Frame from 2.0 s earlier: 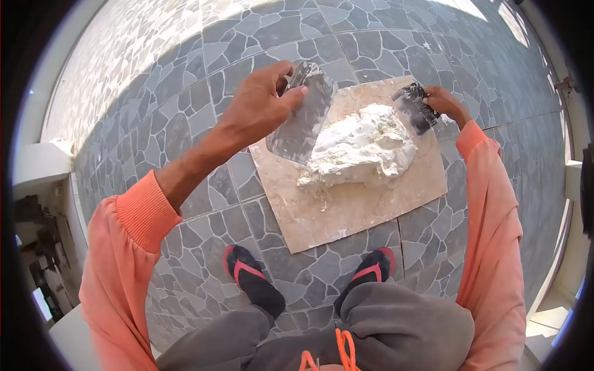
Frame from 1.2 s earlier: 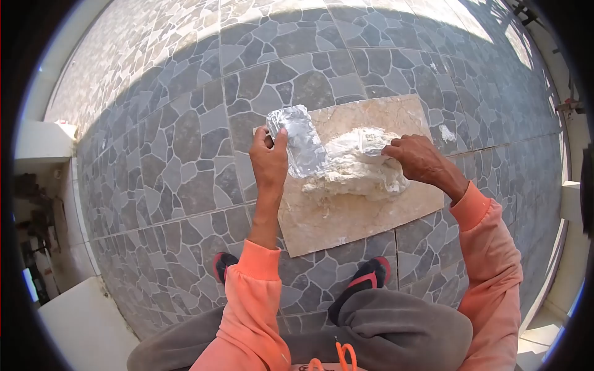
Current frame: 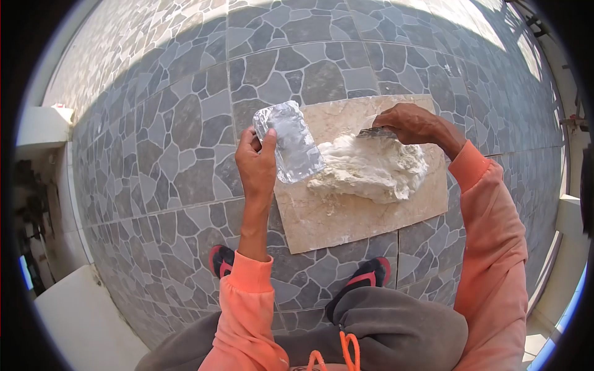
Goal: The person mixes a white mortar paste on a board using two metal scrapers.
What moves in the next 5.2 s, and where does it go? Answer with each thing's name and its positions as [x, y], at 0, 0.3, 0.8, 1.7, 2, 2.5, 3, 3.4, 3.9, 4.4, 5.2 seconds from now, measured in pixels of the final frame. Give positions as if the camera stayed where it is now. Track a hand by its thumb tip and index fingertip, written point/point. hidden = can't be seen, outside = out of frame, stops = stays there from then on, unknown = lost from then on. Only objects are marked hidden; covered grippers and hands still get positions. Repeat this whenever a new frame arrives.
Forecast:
large bare metal scraper: [291, 142] [304, 134] [279, 146] [288, 135] [280, 130] [253, 147] [271, 138] [360, 160] [407, 171] [418, 128] [380, 154]
black-handled metal scraper: [377, 134] [386, 153] [358, 116] [359, 127] [360, 131] [317, 145] [361, 153] [401, 163] [413, 175] [437, 189] [406, 218]
left hand: [272, 131]/[270, 126] [287, 121]/[284, 117] [260, 136]/[258, 131] [269, 124]/[267, 119] [258, 119]/[255, 116] [231, 139]/[230, 133] [247, 128]/[244, 125] [356, 149]/[349, 135] [408, 160]/[404, 147] [413, 136]/[411, 118] [385, 146]/[385, 123]
right hand: [390, 131]/[379, 129] [413, 150]/[399, 145] [358, 104]/[348, 104] [401, 171]/[388, 171] [376, 114]/[361, 113] [314, 134]/[302, 140] [372, 159]/[357, 164] [415, 163]/[412, 156] [420, 170]/[421, 174] [453, 193]/[450, 187] [413, 224]/[413, 222]

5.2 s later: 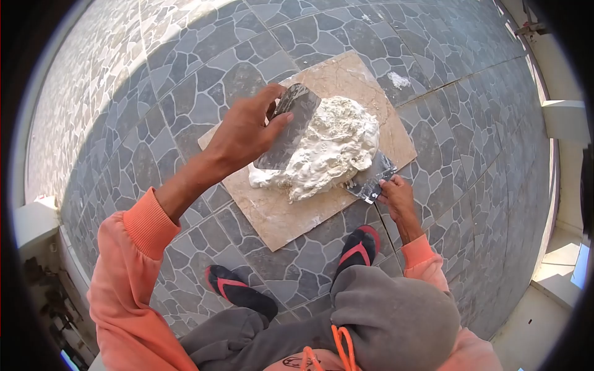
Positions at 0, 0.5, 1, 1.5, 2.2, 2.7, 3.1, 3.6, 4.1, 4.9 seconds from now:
large bare metal scraper: [289, 128] [331, 138] [344, 132] [306, 112] [353, 118] [313, 106] [297, 114] [319, 117] [312, 115] [316, 126]
black-handled metal scraper: [372, 178] [360, 171] [351, 155] [402, 155] [369, 136] [363, 132] [391, 115] [361, 109] [339, 127] [351, 189]
left hand: [288, 117]/[283, 97] [335, 131]/[330, 111] [338, 130]/[336, 114] [306, 113]/[301, 98] [352, 124]/[345, 110] [312, 115]/[305, 101] [297, 105]/[287, 94] [318, 103]/[307, 94] [311, 101]/[301, 89] [321, 119]/[319, 100]
right hand: [381, 181]/[382, 179] [368, 172]/[365, 162] [354, 159]/[351, 149] [412, 158]/[410, 155] [380, 134]/[375, 129] [380, 133]/[373, 124] [401, 109]/[394, 104] [367, 102]/[361, 102] [350, 120]/[344, 118] [358, 188]/[357, 182]

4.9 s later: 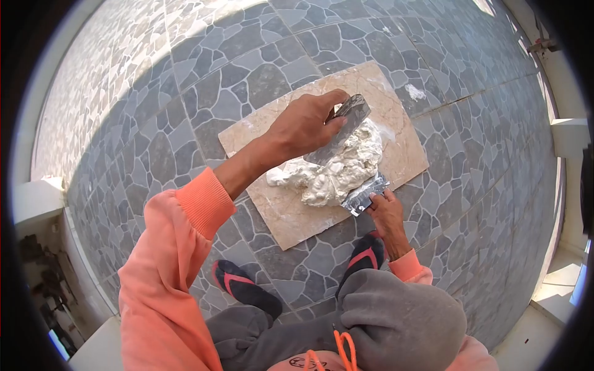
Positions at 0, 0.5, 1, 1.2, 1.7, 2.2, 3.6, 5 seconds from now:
large bare metal scraper: [340, 128] [357, 144] [343, 118] [338, 118] [328, 150] [342, 123] [333, 114] [325, 116]
black-handled metal scraper: [365, 194] [363, 165] [369, 213] [342, 220] [318, 184] [382, 177] [391, 167] [420, 147]
left hand: [345, 122]/[344, 104] [355, 145]/[358, 130] [335, 126]/[337, 110] [339, 114]/[339, 96] [325, 151]/[331, 131] [332, 135]/[335, 121] [331, 120]/[329, 103] [323, 122]/[324, 104]
right hand: [372, 193]/[371, 187] [369, 164]/[368, 156] [380, 219]/[378, 211] [353, 227]/[352, 224] [333, 184]/[331, 179] [397, 186]/[394, 179] [407, 173]/[404, 166] [431, 149]/[428, 144]

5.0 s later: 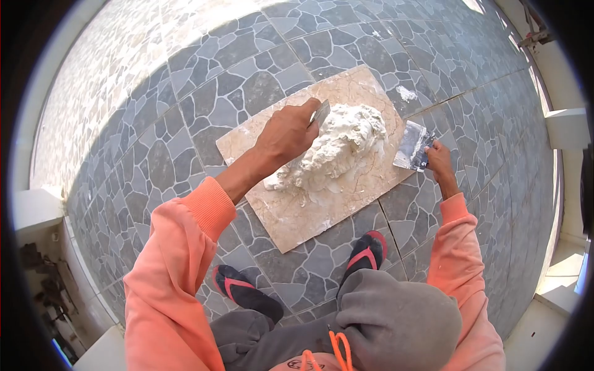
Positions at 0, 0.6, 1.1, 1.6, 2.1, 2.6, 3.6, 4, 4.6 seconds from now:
large bare metal scraper: [318, 119] [329, 126] [345, 124] [316, 120] [324, 143] [334, 144] [320, 140] [317, 157] [305, 130]
black-handled metal scraper: [413, 147] [375, 126] [357, 127] [394, 173] [365, 174] [361, 157] [324, 186] [327, 172] [319, 211]
left hand: [316, 125]/[316, 107] [329, 114]/[323, 102] [345, 109]/[337, 98] [316, 109]/[310, 94] [327, 136]/[324, 118] [336, 129]/[334, 115] [322, 136]/[325, 118] [316, 149]/[319, 134] [306, 128]/[308, 111]
right hand: [424, 148]/[421, 143] [379, 121]/[378, 123] [361, 120]/[354, 120] [406, 174]/[402, 169] [370, 173]/[367, 168] [367, 155]/[365, 149] [336, 189]/[333, 181] [331, 169]/[327, 164] [331, 219]/[328, 213]

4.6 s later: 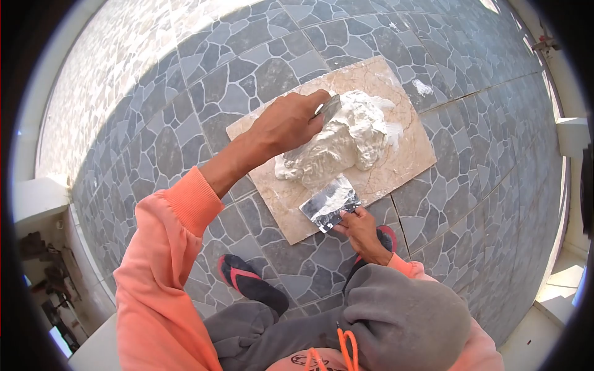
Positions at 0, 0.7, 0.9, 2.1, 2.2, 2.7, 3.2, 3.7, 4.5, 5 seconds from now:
large bare metal scraper: [321, 119] [307, 127] [316, 147] [308, 120] [307, 119] [299, 107] [334, 141] [325, 109] [328, 138] [302, 114]
black-handled metal scraper: [330, 203] [317, 171] [323, 168] [298, 199] [296, 193] [298, 168] [328, 160] [372, 201] [332, 152] [401, 186]
left hand: [322, 117]/[325, 100] [312, 120]/[315, 101] [319, 139]/[328, 122] [312, 119]/[315, 99] [311, 118]/[314, 97] [304, 102]/[305, 79] [326, 141]/[340, 131] [322, 110]/[332, 94] [332, 124]/[339, 108] [309, 102]/[311, 85]
right hand: [342, 212]/[340, 206] [330, 172]/[327, 166] [331, 165]/[327, 162] [304, 210]/[299, 214] [300, 205]/[294, 208] [304, 175]/[296, 170] [332, 162]/[325, 160] [383, 208]/[377, 205] [339, 152]/[337, 152] [411, 190]/[408, 190]

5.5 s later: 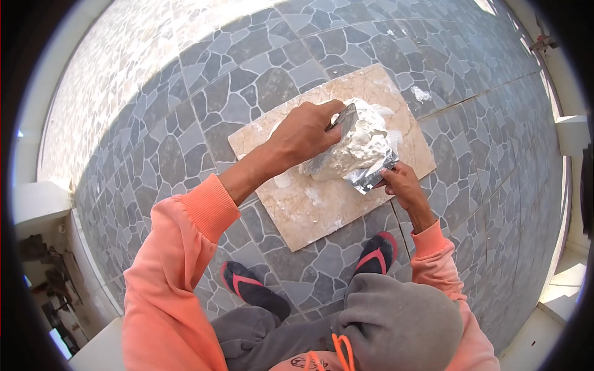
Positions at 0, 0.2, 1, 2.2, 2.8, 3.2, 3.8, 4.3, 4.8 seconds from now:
large bare metal scraper: [334, 137] [357, 149] [300, 125] [312, 121] [349, 119] [362, 119] [352, 125] [339, 127] [330, 136]
black-handled metal scraper: [373, 172] [363, 163] [404, 158] [408, 140] [383, 125] [371, 133] [367, 142] [402, 138] [383, 153]
left hand: [341, 128]/[340, 114] [358, 140]/[358, 126] [300, 112]/[298, 96] [311, 105]/[305, 94] [349, 105]/[341, 95] [364, 110]/[359, 95] [353, 120]/[350, 105] [316, 137]/[321, 129] [300, 143]/[317, 141]
right hand: [381, 171]/[378, 169] [367, 163]/[364, 162] [416, 158]/[412, 159] [419, 136]/[414, 135] [396, 115]/[388, 122] [376, 122]/[366, 132] [381, 142]/[377, 149] [427, 147]/[422, 140] [414, 172]/[405, 155]

